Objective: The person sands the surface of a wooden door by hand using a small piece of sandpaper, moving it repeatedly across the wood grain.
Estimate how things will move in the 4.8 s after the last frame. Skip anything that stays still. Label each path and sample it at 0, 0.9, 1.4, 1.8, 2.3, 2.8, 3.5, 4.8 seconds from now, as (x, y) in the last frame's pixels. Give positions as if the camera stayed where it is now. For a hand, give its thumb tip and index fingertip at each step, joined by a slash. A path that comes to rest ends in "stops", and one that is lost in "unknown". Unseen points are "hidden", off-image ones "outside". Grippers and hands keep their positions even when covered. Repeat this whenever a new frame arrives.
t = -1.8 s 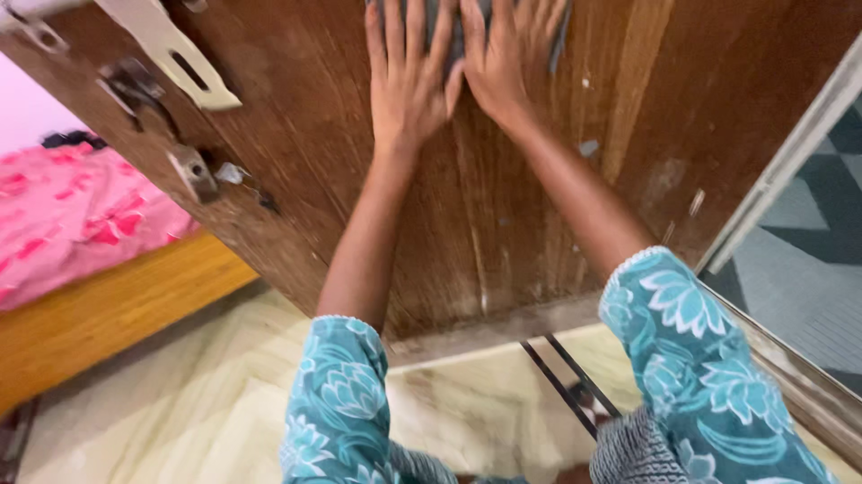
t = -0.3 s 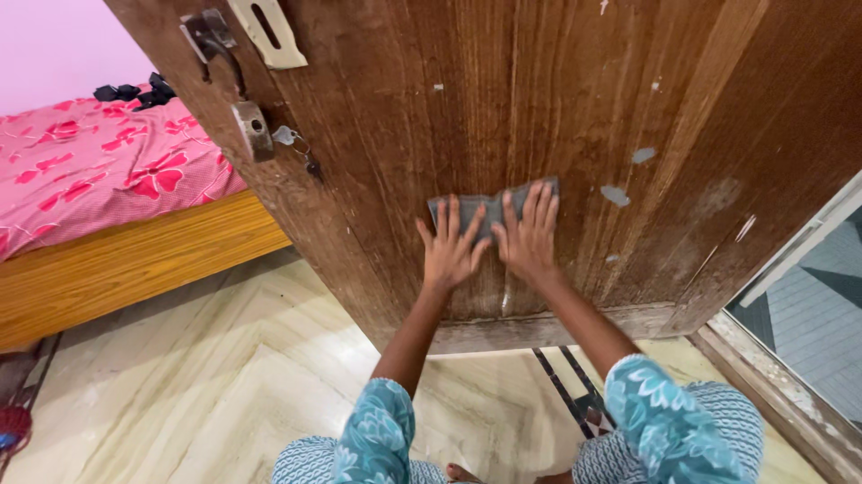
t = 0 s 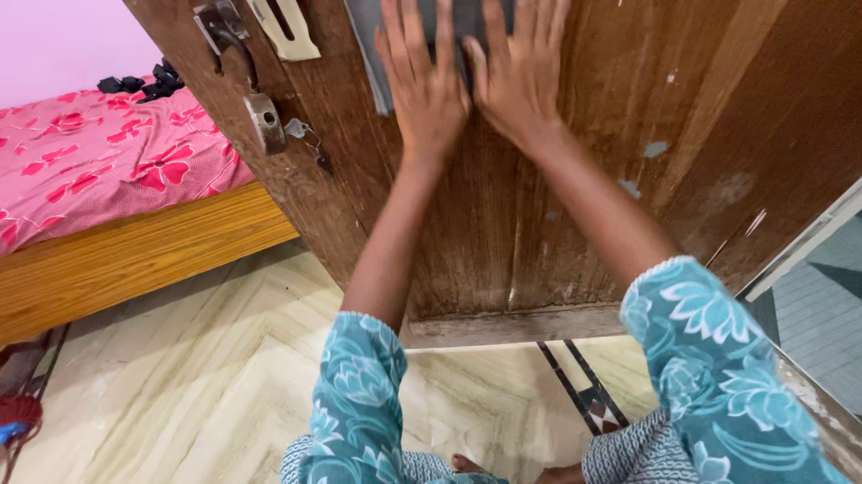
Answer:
grey sandpaper sheet: (455, 30) (437, 89) (441, 157) (448, 196) (464, 265) (490, 287) (571, 288) (736, 93)
left hand: (450, 52)/(433, 5) (443, 118)/(426, 78) (442, 187)/(428, 157) (454, 228)/(437, 203) (467, 284)/(459, 264) (494, 304)/(488, 283) (572, 307)/(575, 284) (713, 132)/(735, 81)
right hand: (477, 44)/outside (461, 106)/(463, 64) (451, 175)/(449, 144) (457, 218)/(454, 188) (467, 275)/(468, 255) (493, 298)/(493, 277) (572, 298)/(580, 274) (714, 117)/(778, 69)

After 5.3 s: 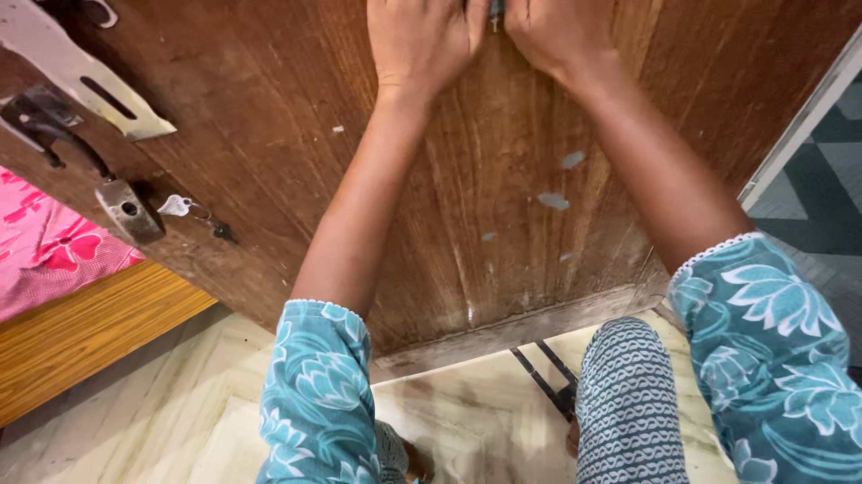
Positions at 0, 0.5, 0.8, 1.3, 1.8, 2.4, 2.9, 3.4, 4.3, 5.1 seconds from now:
grey sandpaper sheet: (545, 50) (468, 42) (494, 75) (498, 205) (473, 259) (415, 253) (370, 277) (389, 297) (483, 283) (519, 247)

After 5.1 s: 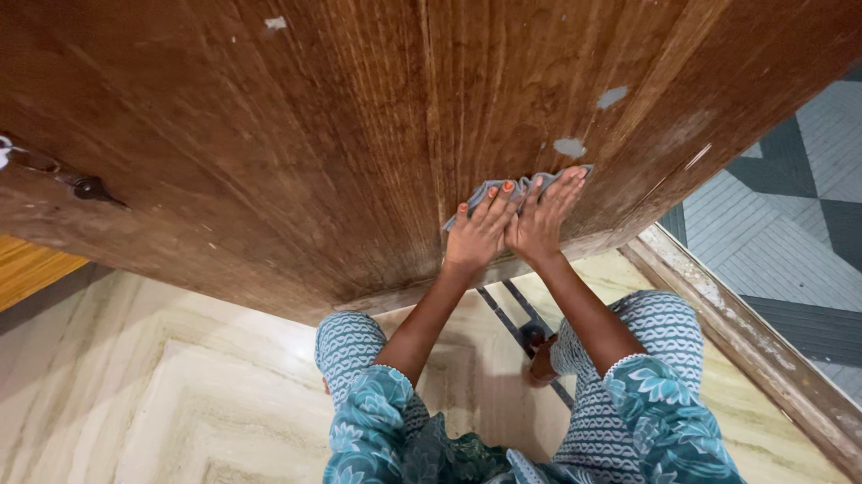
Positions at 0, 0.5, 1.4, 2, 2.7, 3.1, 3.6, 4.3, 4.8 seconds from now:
grey sandpaper sheet: (517, 195) (468, 182) (333, 220) (391, 200) (436, 191) (436, 190) (438, 192) (407, 188) (375, 206)
left hand: (509, 219)/(518, 192) (453, 208)/(461, 183) (344, 240)/(317, 222) (416, 217)/(388, 202) (450, 209)/(432, 191) (447, 209)/(432, 191) (444, 211)/(434, 192) (413, 207)/(402, 187) (385, 226)/(365, 209)
right hand: (511, 201)/(540, 177) (458, 193)/(492, 163) (340, 238)/(333, 209) (407, 217)/(404, 189) (448, 205)/(449, 177) (449, 205)/(452, 177) (446, 207)/(453, 176) (415, 200)/(424, 169) (383, 218)/(387, 190)

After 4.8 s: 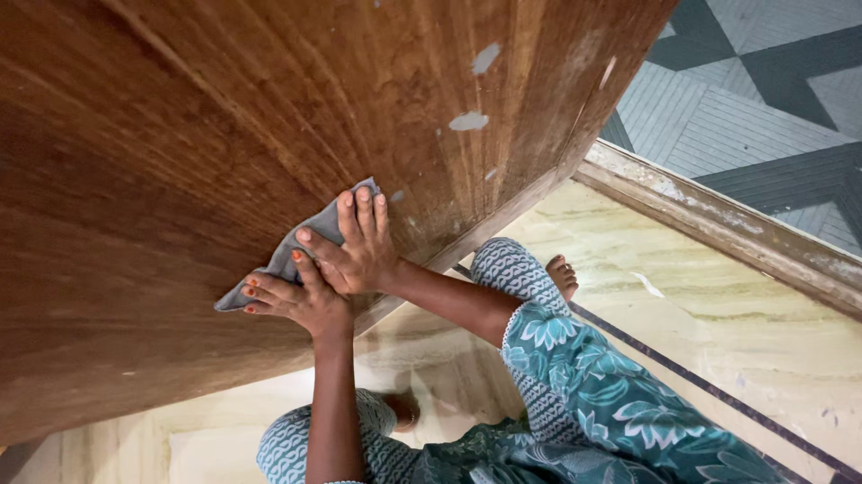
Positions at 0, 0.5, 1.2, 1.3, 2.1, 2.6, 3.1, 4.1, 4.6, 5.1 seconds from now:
grey sandpaper sheet: (304, 246) (313, 248) (399, 214) (411, 204) (420, 163) (355, 192) (272, 248) (302, 290) (390, 252) (458, 181)
left hand: (328, 258)/(296, 253) (344, 252)/(303, 258) (406, 234)/(389, 218) (418, 227)/(404, 210) (417, 190)/(408, 168) (359, 216)/(340, 195) (292, 266)/(251, 258) (337, 287)/(294, 300) (412, 264)/(381, 246) (463, 204)/(456, 181)
right hand: (317, 255)/(305, 230) (320, 260)/(306, 239) (401, 227)/(398, 204) (414, 219)/(413, 196) (410, 175)/(425, 139) (352, 208)/(356, 171) (288, 256)/(265, 235) (309, 302)/(280, 297) (400, 263)/(381, 249) (457, 191)/(460, 169)

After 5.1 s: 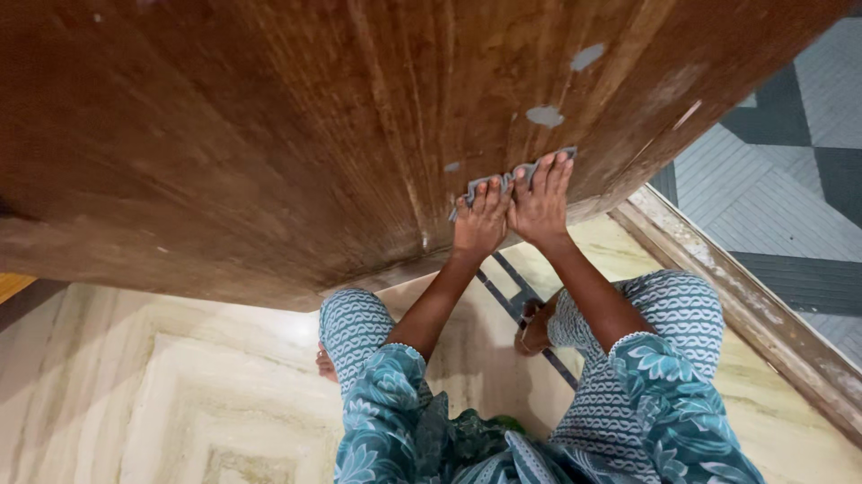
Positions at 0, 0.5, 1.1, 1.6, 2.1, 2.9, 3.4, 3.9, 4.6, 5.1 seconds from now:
grey sandpaper sheet: (512, 181) (520, 113) (339, 141) (257, 201) (283, 231) (394, 226) (498, 186) (520, 124) (344, 153) (300, 204)
left hand: (507, 206)/(509, 181) (494, 145)/(506, 111) (342, 173)/(312, 142) (287, 218)/(234, 214) (334, 234)/(268, 242) (414, 245)/(388, 228) (494, 219)/(489, 189) (498, 163)/(499, 125) (337, 188)/(319, 157) (310, 224)/(269, 212)
right hand: (507, 191)/(521, 170) (506, 130)/(557, 79) (327, 165)/(338, 111) (265, 225)/(237, 195) (297, 246)/(263, 233) (400, 239)/(385, 222) (493, 203)/(499, 173) (512, 141)/(546, 99) (338, 178)/(345, 133) (305, 219)/(293, 192)

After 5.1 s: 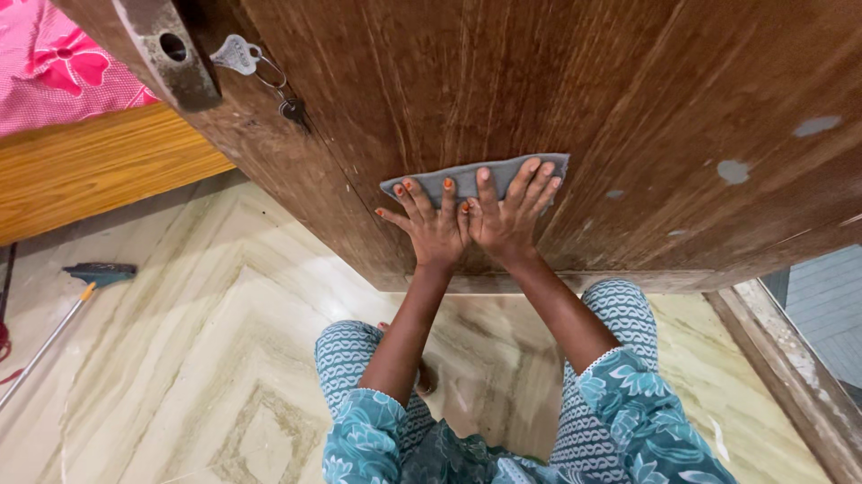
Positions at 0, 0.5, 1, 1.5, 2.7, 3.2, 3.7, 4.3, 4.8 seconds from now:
grey sandpaper sheet: (475, 183) (475, 205) (497, 221) (568, 222) (688, 190) outside outside (553, 104) outside
left hand: (467, 204)/(450, 183) (477, 221)/(453, 206) (505, 240)/(484, 220) (562, 244)/(555, 218) (642, 225)/(658, 193) outside outside (553, 137)/(539, 93) outside
right hand: (474, 197)/(485, 170) (480, 217)/(478, 195) (504, 240)/(498, 217) (566, 243)/(573, 216) (668, 209)/(721, 181) outside outside (558, 137)/(572, 88) outside

